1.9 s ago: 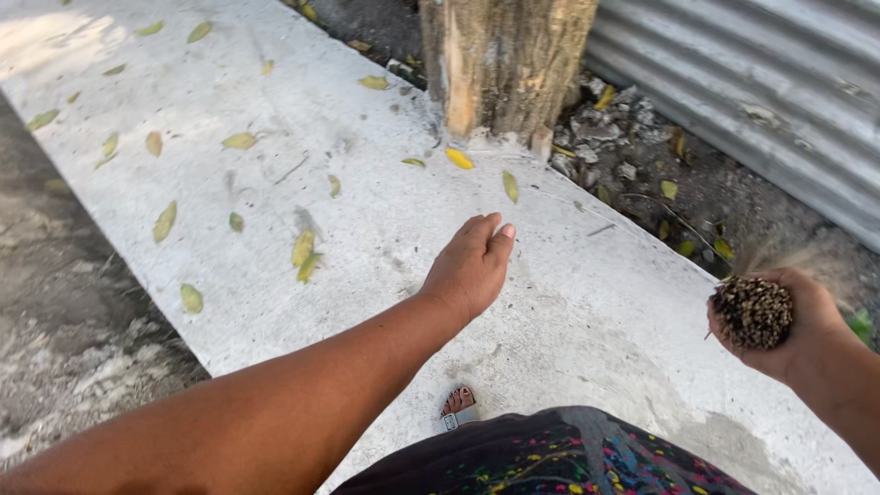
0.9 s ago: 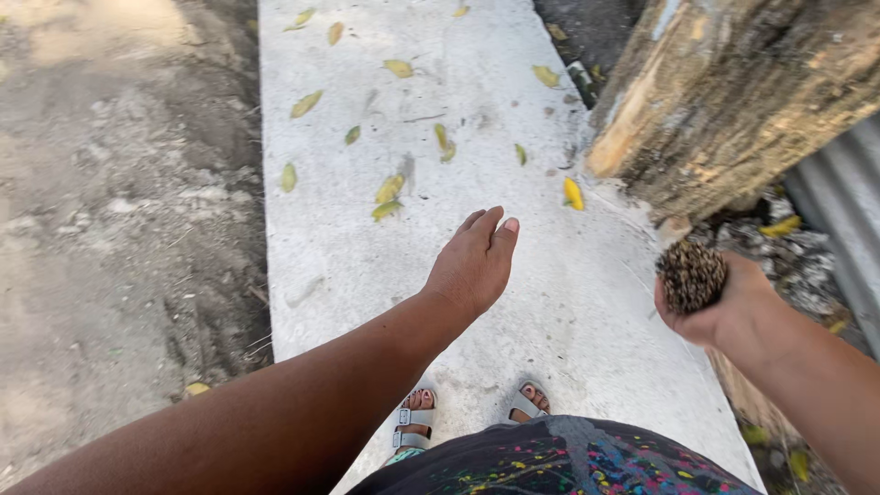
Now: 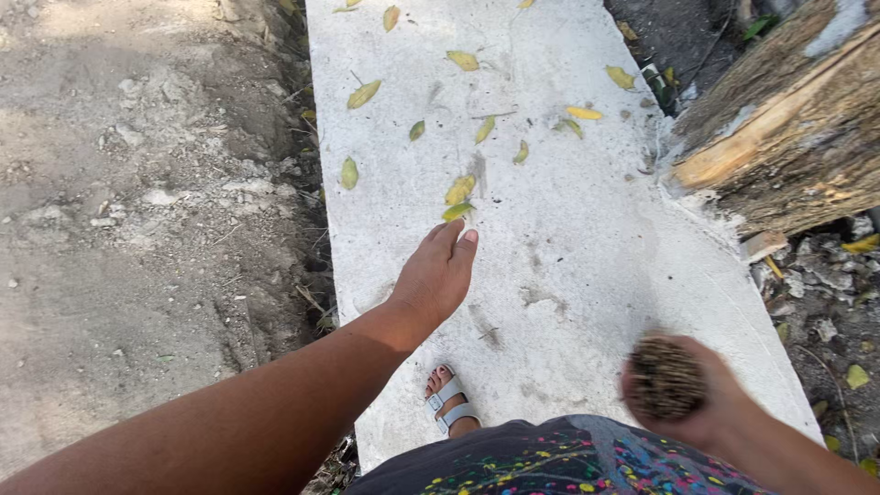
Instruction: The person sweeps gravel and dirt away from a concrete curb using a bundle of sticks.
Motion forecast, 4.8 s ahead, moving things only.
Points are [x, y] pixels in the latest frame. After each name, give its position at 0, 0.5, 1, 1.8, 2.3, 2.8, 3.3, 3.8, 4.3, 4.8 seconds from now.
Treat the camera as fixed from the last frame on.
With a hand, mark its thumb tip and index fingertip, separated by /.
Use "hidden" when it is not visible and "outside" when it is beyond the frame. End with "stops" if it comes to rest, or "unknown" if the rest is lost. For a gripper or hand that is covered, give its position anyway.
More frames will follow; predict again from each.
stick broom with black band: [664, 375] [561, 250] [436, 205] [474, 94] [569, 52] [434, 59] outside outside outside [516, 84]
left hand: [471, 235]/[458, 222] [410, 209]/[406, 197] [344, 189]/[339, 186] [378, 20]/[368, 34] outside/[405, 7] outside outside outside outside outside
right hand: [668, 339]/[646, 351] [584, 249]/[560, 277] [438, 186]/[437, 205] [467, 74]/[459, 92] [585, 45]/[570, 86] [421, 50]/[420, 66] [356, 7]/[361, 28] outside/[292, 9] outside [521, 74]/[504, 97]

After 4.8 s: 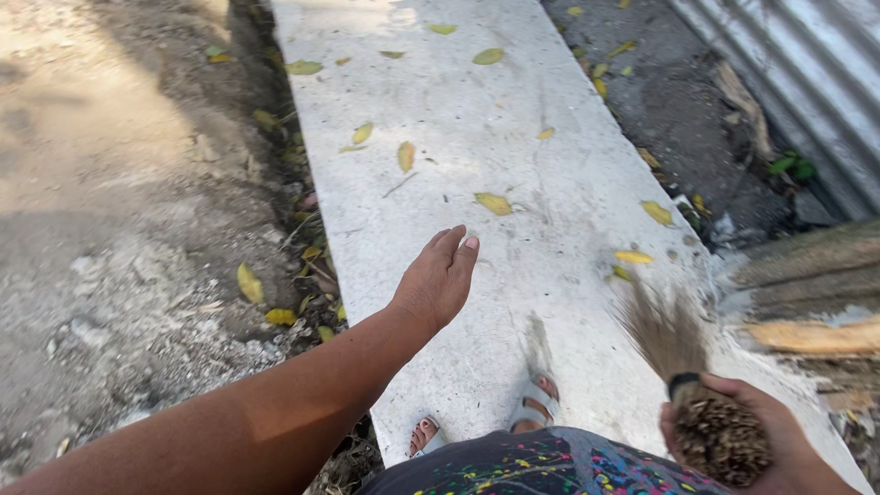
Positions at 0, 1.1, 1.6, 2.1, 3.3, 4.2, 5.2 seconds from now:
stick broom with black band: [690, 388] [769, 267] [752, 228] [597, 205] [543, 138] [629, 98] [610, 3]
left hand: [472, 240]/[460, 230] [643, 142]/[614, 146] [645, 128]/[616, 133] [594, 130]/[568, 135] [360, 84]/[354, 92] outside outside/[625, 5]
right hand: [701, 381]/[671, 395] [767, 274]/[751, 295] [789, 236]/[764, 254] [619, 197]/[605, 226] [529, 155]/[534, 174] [611, 93]/[603, 113] outside

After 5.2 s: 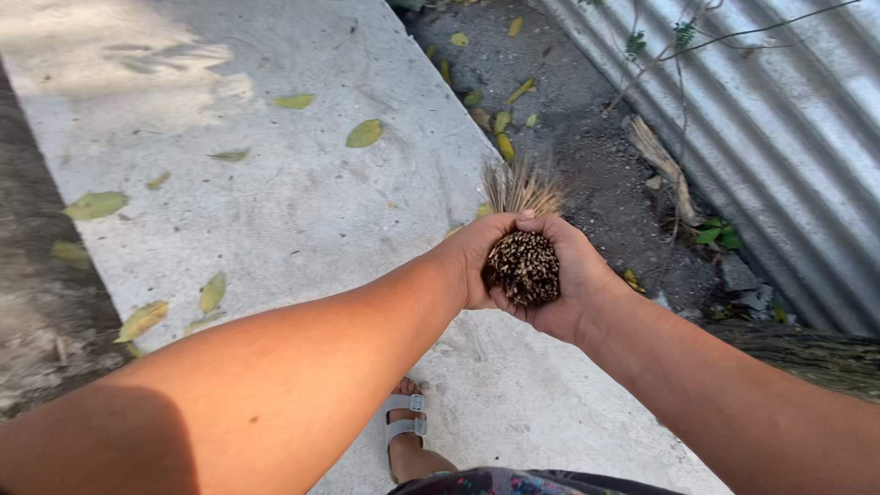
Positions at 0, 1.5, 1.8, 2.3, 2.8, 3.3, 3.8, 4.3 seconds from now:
stick broom with black band: [523, 254] [57, 351] [66, 360] [292, 142] [203, 91] [334, 55] outside outside
left hand: [527, 214]/[543, 241] [109, 322]/[119, 341] [78, 328]/[112, 341] [320, 127]/[330, 143] [191, 68]/[211, 94] [354, 44]/[363, 54] outside outside
right hand: [525, 225]/[505, 237] [2, 372]/[1, 406] [9, 346]/outside [257, 106]/[247, 132] [188, 53]/[188, 86] [319, 14]/[306, 39] outside outside

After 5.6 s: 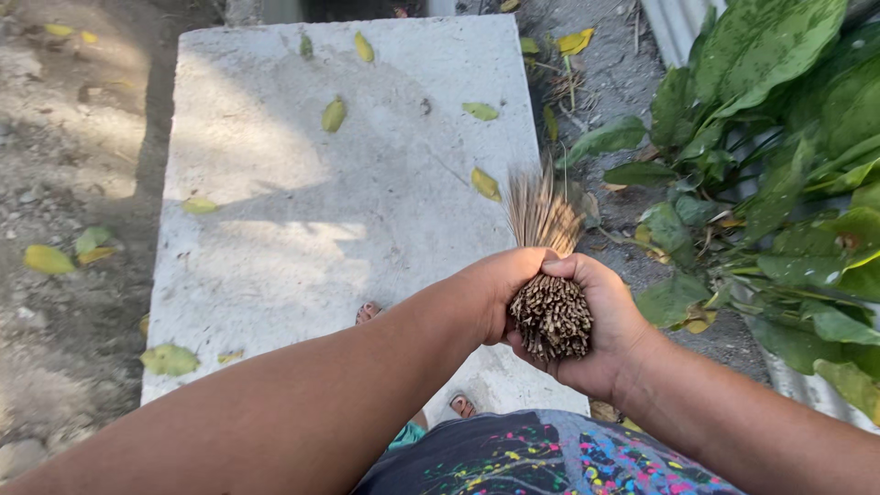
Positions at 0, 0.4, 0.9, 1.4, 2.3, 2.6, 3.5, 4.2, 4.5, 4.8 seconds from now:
stick broom with black band: [549, 289] [382, 209] [391, 148] [363, 53] outside outside outside [161, 12] outside outside
left hand: [569, 264]/[578, 278] [395, 200]/[417, 213] [406, 136]/[416, 146] [380, 36]/[384, 73] outside outside outside [138, 39]/[161, 44] outside/[144, 25] [84, 30]/[137, 58]
right hand: [550, 264]/[521, 278] [393, 203]/[382, 232] [379, 117]/[362, 140] [384, 43]/[370, 76] outside outside outside outside outside outside

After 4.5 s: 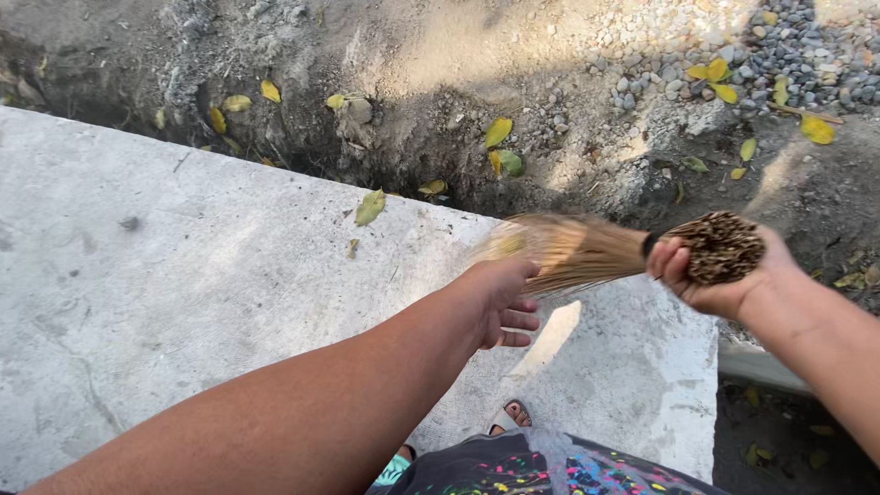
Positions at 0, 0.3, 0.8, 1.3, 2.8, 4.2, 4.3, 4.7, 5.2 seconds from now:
stick broom with black band: [652, 250] [522, 258] [357, 233] [276, 200] outside outside outside outside outside
left hand: [535, 267]/[532, 285] [471, 247]/[478, 274] [309, 251]/[319, 270] [260, 196]/[300, 221] outside outside outside outside outside
right hand: [700, 237]/[650, 246] [524, 271]/[485, 290] [377, 211]/[359, 231] [270, 178]/[252, 202] outside outside outside/[116, 12] outside outside

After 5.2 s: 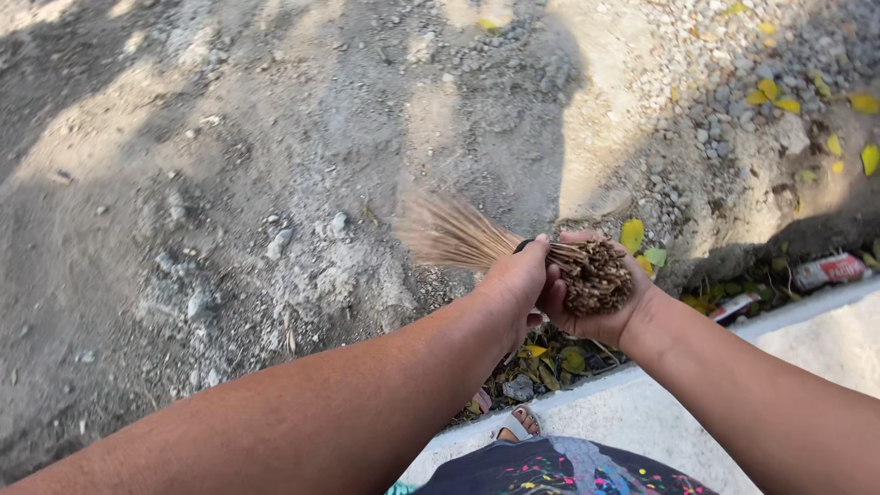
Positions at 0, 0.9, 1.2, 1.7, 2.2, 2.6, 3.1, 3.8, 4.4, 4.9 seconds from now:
stick broom with black band: [543, 256] [543, 9] outside outside outside outside outside outside outside outside
left hand: [542, 240]/[555, 268] [534, 1]/[537, 19] outside outside outside outside outside outside outside outside
right hand: [569, 233]/[558, 246] outside outside outside outside outside outside outside outside outside

